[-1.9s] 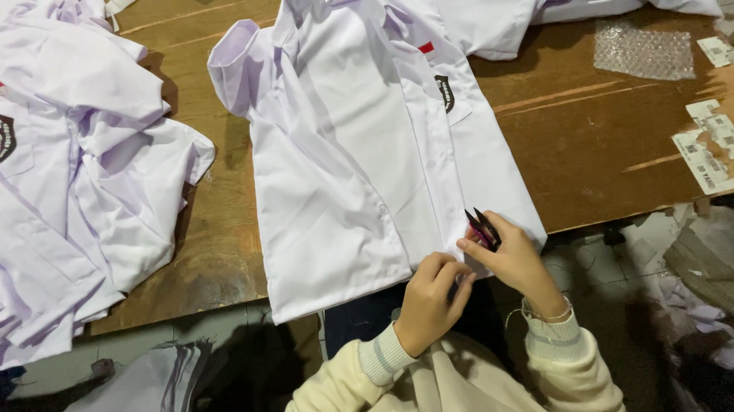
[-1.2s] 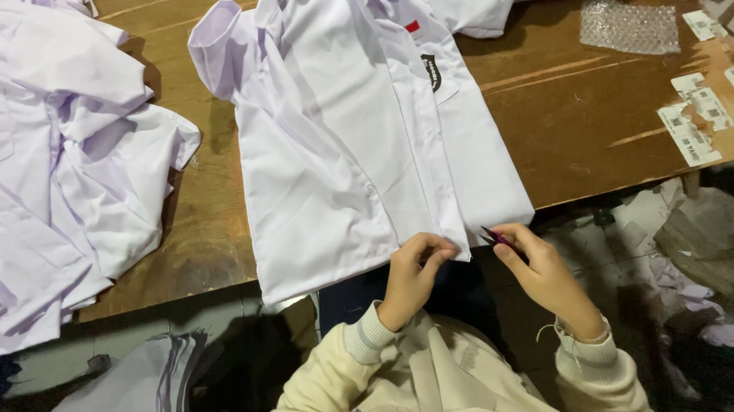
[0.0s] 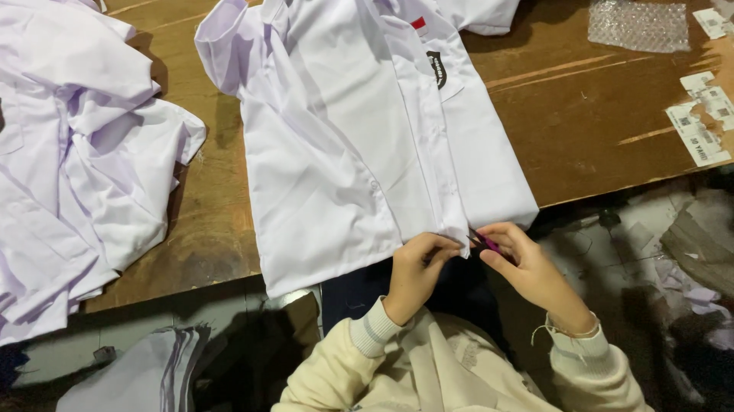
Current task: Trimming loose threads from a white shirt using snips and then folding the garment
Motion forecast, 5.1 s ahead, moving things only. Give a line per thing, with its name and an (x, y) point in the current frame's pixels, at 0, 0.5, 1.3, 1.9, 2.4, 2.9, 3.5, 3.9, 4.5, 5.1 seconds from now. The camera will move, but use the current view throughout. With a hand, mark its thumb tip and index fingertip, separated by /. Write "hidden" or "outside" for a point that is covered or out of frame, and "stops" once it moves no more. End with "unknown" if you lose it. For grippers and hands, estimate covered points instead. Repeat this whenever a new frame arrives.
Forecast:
black and purple thread snips: (489, 244) (489, 237) (497, 257) (501, 247) (504, 257) (496, 249) (489, 250) (488, 249) (501, 245) (547, 212)
left hand: (459, 250)/(458, 247) (467, 261)/(461, 246) (457, 247)/(454, 247) (461, 252)/(457, 242) (460, 250)/(455, 245) (458, 244)/(457, 241) (460, 246)/(458, 244) (460, 247)/(459, 244) (459, 248)/(457, 245) (447, 248)/(449, 234)
right hand: (482, 250)/(480, 230) (489, 246)/(485, 230) (483, 264)/(484, 244) (492, 252)/(493, 239) (491, 262)/(494, 244) (484, 254)/(483, 241) (479, 254)/(477, 243) (478, 255)/(475, 244) (493, 246)/(491, 233) (531, 210)/(539, 196)

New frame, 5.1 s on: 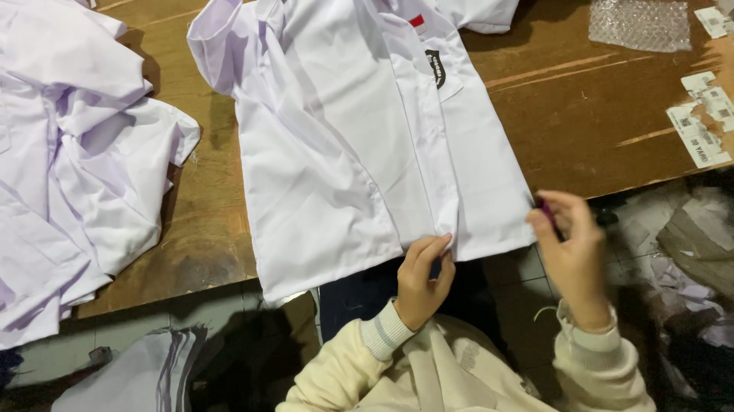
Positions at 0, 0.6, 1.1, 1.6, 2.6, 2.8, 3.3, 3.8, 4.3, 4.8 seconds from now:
white short-sleeved shirt with badge: (369, 124) (368, 124) (370, 121) (372, 124) (367, 126) (365, 133) (372, 146) (368, 149) (367, 146) (377, 142)
black and purple thread snips: (548, 214) (573, 146) stops
left hand: (447, 251)/(449, 237) (423, 271)/(428, 277) (434, 256)/(453, 243) (442, 291)/(453, 293) (432, 300)/(426, 283) (347, 253)/(344, 222) (244, 73)/(194, 53) (153, 83)/(163, 89) (163, 74)/(127, 81) (175, 97)/(131, 84)
right hand: (531, 211)/(540, 197) (508, 172)/(515, 149) (447, 298)/(443, 284) (455, 233)/(453, 209) (531, 277)/(512, 271) (525, 241)/(512, 237) (301, 81)/(310, 64) (289, 41)/(293, 45) (306, 58)/(313, 16) outside

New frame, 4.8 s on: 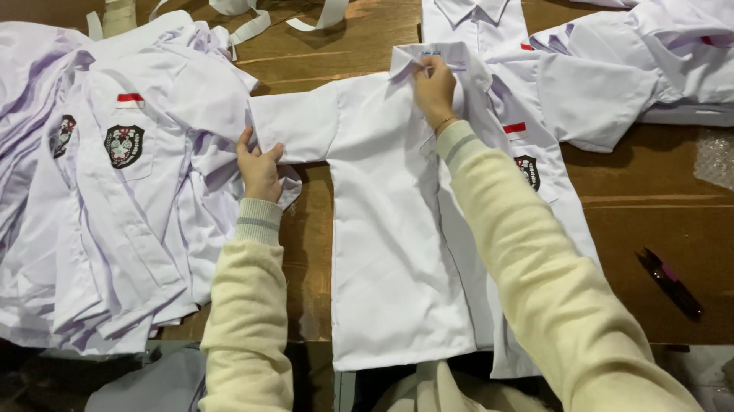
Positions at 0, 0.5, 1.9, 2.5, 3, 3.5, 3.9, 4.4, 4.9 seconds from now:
white short-sleeved shirt with badge: (445, 213) (444, 212) (458, 223) (460, 219) (458, 217) (460, 214) stops
left hand: (282, 147)/(248, 129) (286, 148)/(252, 128) outside/(487, 380) (416, 131)/(427, 125) (413, 114)/(425, 116) (420, 107)/(424, 109) (435, 96)/(434, 106) (434, 87)/(439, 91) (432, 82)/(436, 88)
right hand: (416, 68)/(414, 65) (410, 99)/(422, 72) (477, 298)/(479, 280) (459, 343)/(482, 347) (465, 352)/(478, 356) (463, 363)/(474, 360) (462, 362)/(470, 365) stops

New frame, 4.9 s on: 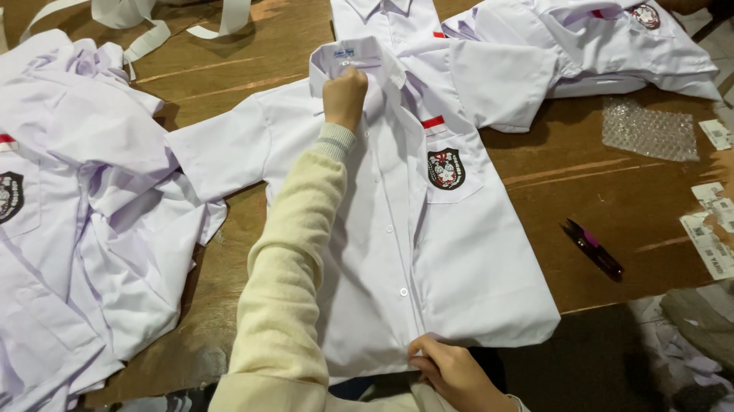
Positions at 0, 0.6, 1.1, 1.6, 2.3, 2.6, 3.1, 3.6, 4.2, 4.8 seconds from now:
left hand: (350, 79)/(355, 84) (364, 87)/(362, 87) (381, 79)/(381, 53) (343, 89)/(345, 89) (346, 99)/(349, 99) (345, 106)/(348, 95) (391, 63)/(388, 53) (440, 43)/(427, 42) (430, 48)/(425, 19) (262, 181)/(253, 181)
right hand: (414, 358)/(413, 359) (433, 351)/(443, 351) (433, 347)/(446, 359) (438, 358)/(449, 364) (430, 353)/(443, 364) (431, 356)/(444, 363) (536, 309)/(551, 300) (534, 337)/(548, 327) (570, 327)/(568, 334) (488, 159)/(493, 147)

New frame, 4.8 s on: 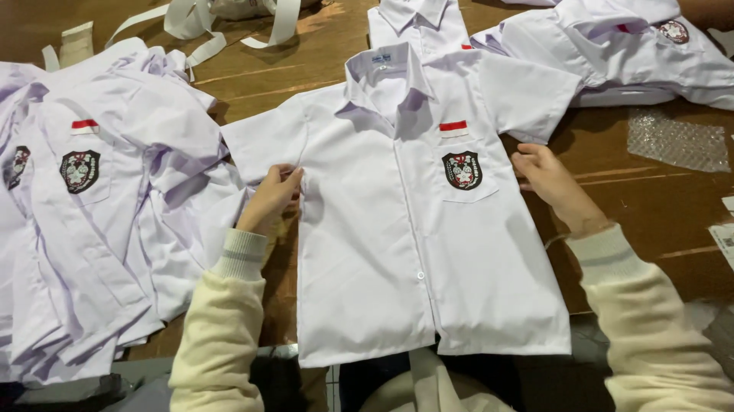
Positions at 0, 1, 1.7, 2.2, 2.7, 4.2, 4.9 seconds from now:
white short-sleeved shirt with badge: (413, 206) (423, 230) (419, 229) (418, 237) stops
left hand: (304, 171)/(295, 172) (316, 227)/(308, 210) (363, 141)/(362, 143) (411, 171)/(404, 156) (396, 193)/(398, 183) (409, 186)/(403, 172) (407, 177)/(405, 172)
right hand: (515, 159)/(520, 150) (516, 185)/(528, 188) (418, 139)/(428, 132) (425, 161)/(427, 145) (422, 171)/(424, 170) (412, 179)/(411, 168) (409, 178)/(412, 166)

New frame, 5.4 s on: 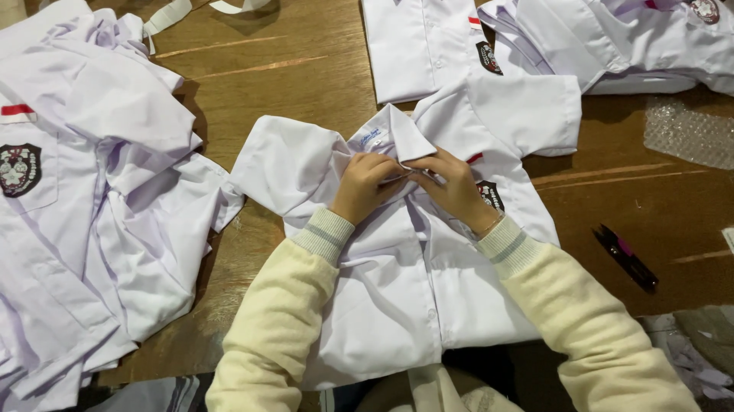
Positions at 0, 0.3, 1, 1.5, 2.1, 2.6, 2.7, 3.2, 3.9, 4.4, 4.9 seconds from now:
left hand: (407, 177)/(402, 172) (403, 170)/(400, 166) (406, 184)/(396, 166) (409, 174)/(406, 170) (412, 174)/(404, 174) (411, 173)/(395, 177) (411, 175)/(396, 178) (405, 173)/(400, 166) (401, 159)/(403, 162) stops
right hand: (406, 177)/(407, 162) (429, 155)/(430, 153) (415, 163)/(411, 163) (419, 161)/(418, 159) (413, 164)/(412, 163) (413, 164)/(408, 163) (414, 163)/(407, 162) (412, 165)/(407, 165) (410, 163)/(406, 160) (413, 160)/(411, 160) (407, 166)/(407, 165)

